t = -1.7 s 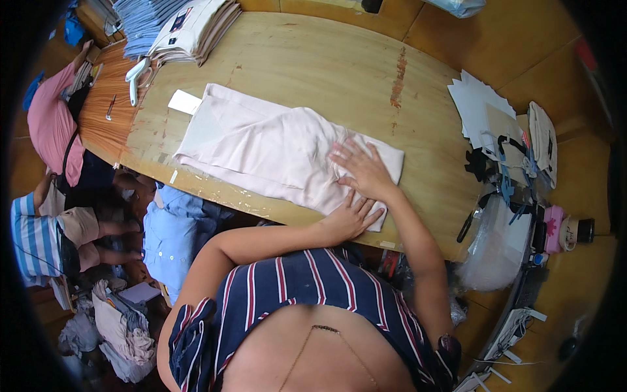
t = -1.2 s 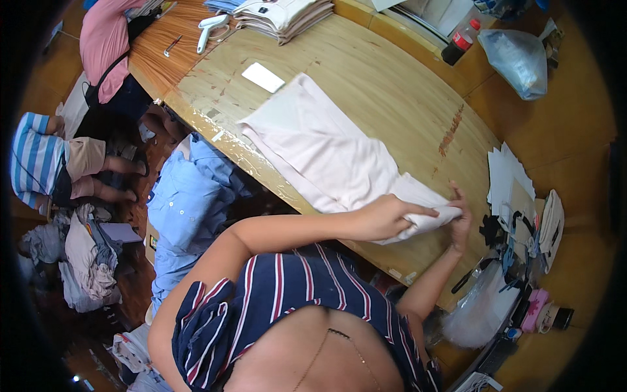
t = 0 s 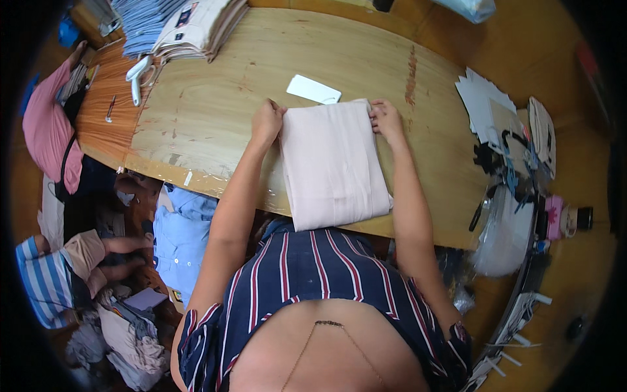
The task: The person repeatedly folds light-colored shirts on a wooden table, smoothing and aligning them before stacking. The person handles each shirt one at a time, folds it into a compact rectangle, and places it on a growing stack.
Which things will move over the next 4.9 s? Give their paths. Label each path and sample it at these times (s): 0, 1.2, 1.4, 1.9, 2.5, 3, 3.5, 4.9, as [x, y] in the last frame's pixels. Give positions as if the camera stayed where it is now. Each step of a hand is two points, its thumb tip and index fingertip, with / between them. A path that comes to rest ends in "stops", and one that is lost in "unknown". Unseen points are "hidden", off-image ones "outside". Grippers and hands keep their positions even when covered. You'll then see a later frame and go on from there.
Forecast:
pale pink shirt with hang tag: [333, 165] [335, 161] [335, 163] [377, 81] [358, 152] [353, 153] [336, 142] hidden
left hand: [285, 109]/[276, 106] [297, 124]/[284, 108] [293, 117]/[277, 115] [315, 63]/[313, 36] [311, 184]/[319, 169] [313, 155]/[300, 132] [297, 177]/[288, 170] [316, 73]/[305, 58]
right hand: [378, 111]/[375, 108] [355, 115]/[371, 99] [357, 111]/[371, 102] [440, 99]/[444, 76] [391, 190]/[388, 182] [388, 174]/[393, 164] [370, 180]/[361, 165] [365, 379]/[364, 380]

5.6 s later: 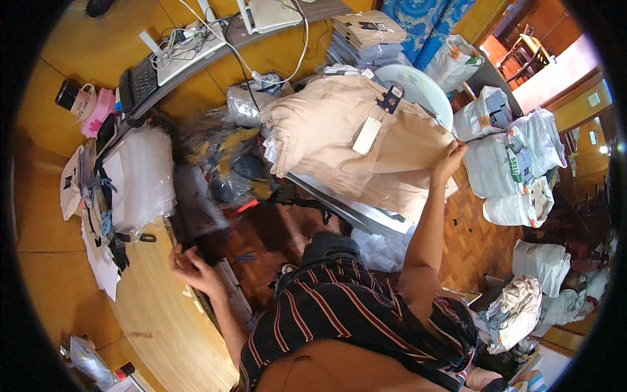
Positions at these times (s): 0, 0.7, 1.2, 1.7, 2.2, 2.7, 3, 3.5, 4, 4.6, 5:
pale pink shirt with hang tag: [358, 135] [227, 213] [222, 341] [157, 376] outside [211, 341] [211, 344] [215, 346] [210, 346] [212, 337] [210, 344]
left hand: [188, 253]/[174, 250] [220, 322]/[201, 321] outside unknown
right hand: [454, 145]/[454, 147] [238, 288]/[214, 280] [89, 219]/[83, 237] unknown

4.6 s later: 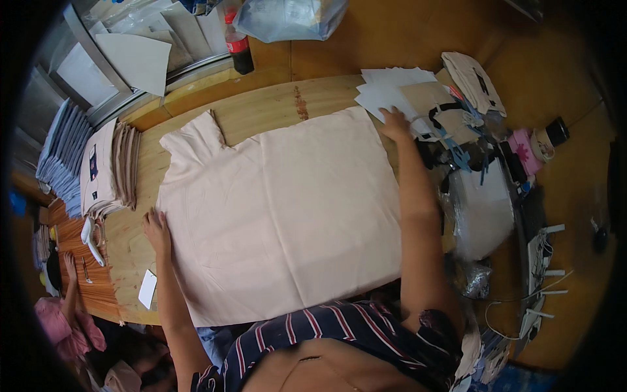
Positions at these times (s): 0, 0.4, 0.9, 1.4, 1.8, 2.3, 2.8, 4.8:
pale pink shirt with hang tag: [279, 218] [274, 220] [255, 229] [269, 227] [269, 227] [269, 227] [278, 208] [259, 242]
gray cardboard sheet: [431, 103] [431, 103] [391, 56] [223, 248] [230, 241] [233, 242] [255, 248] [255, 248]
left hand: [163, 212]/[154, 206] [152, 215]/[139, 211] [210, 289]/[196, 279] [184, 304]/[176, 300] [211, 300]/[198, 293] [211, 301]/[198, 292] [177, 174]/[168, 172] [210, 300]/[197, 282]
right hand: [386, 121]/[383, 105] [378, 116]/[384, 102] [420, 137]/[422, 125] [252, 244]/[248, 229] [255, 240]/[255, 210] [262, 230]/[263, 198] [357, 119]/[368, 107] [215, 162]/[210, 158]

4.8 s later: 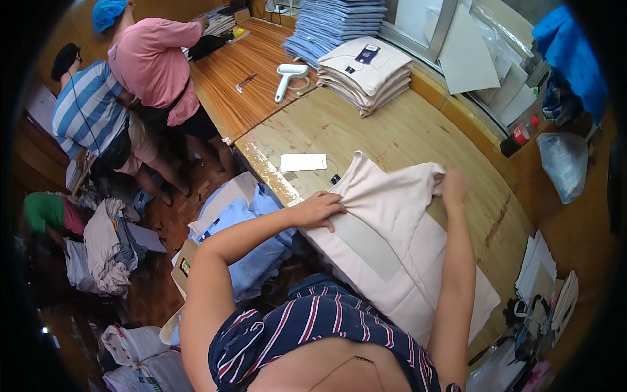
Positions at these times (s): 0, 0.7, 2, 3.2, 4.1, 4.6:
pale pink shirt with hang tag: [407, 245] [403, 254] [403, 267] [406, 272] [422, 264] [419, 255]
left hand: [332, 230]/[345, 210] [331, 215]/[358, 191] [379, 218]/[384, 195] [255, 277]/[285, 264] [429, 248]/[440, 221] [338, 204]/[341, 189]
right hand: [448, 175]/[446, 169] [345, 299]/[336, 281] [443, 280]/[458, 270] [436, 382]/[441, 370] [485, 286]/[500, 283] [386, 265]/[393, 238]

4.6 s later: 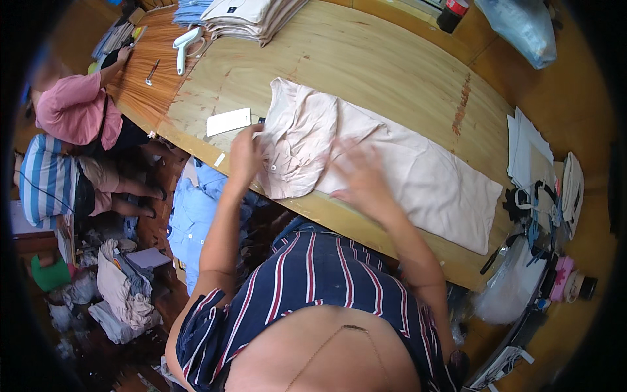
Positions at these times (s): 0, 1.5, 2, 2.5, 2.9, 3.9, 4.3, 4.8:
pale pink shirt with hang tag: [377, 165] [380, 165] [382, 171] [359, 166] [334, 152] [328, 146] [344, 169] [366, 191]
left hand: [263, 145]/[260, 128] [251, 148]/[261, 126] [315, 155]/[322, 129] [405, 215]/[420, 190] [373, 124]/[382, 140] [383, 222]/[400, 203] [407, 206]/[407, 196] [307, 189]/[305, 178]
right hand: [338, 189]/[330, 157] [463, 201]/[464, 197] [471, 222]/[486, 222] [443, 231]/[451, 234] [365, 184]/[364, 169] [412, 155]/[406, 141] [450, 189]/[454, 178] [386, 133]/[392, 132]

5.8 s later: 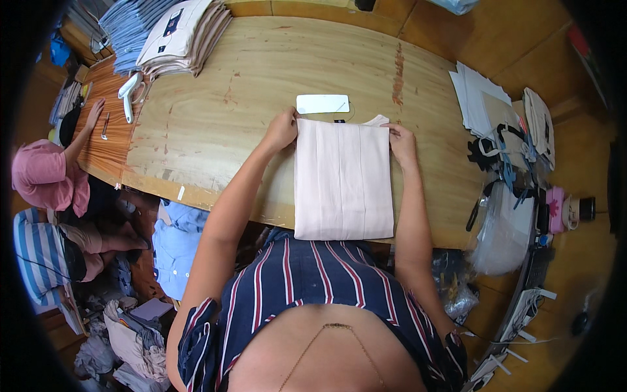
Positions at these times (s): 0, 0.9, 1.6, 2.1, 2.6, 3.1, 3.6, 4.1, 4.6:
pale pink shirt with hang tag: [344, 180] [345, 179] [346, 178] [368, 122] [348, 163] [350, 161] [350, 165] [351, 169] [345, 164]
left hand: [292, 121]/[297, 118] [296, 119]/[296, 121] [305, 128]/[300, 121] [296, 125]/[311, 110] [344, 203]/[355, 175] [316, 174]/[314, 164] [325, 172]/[311, 160] [336, 169]/[327, 152] [305, 174]/[285, 158]
right hand: [388, 131]/[383, 129] [384, 122]/[381, 123] [371, 123]/[382, 115] [424, 155]/[423, 144] [366, 160]/[366, 150] [321, 154]/[335, 132] [328, 161]/[327, 142] [355, 139]/[347, 130] [362, 105]/[364, 89]

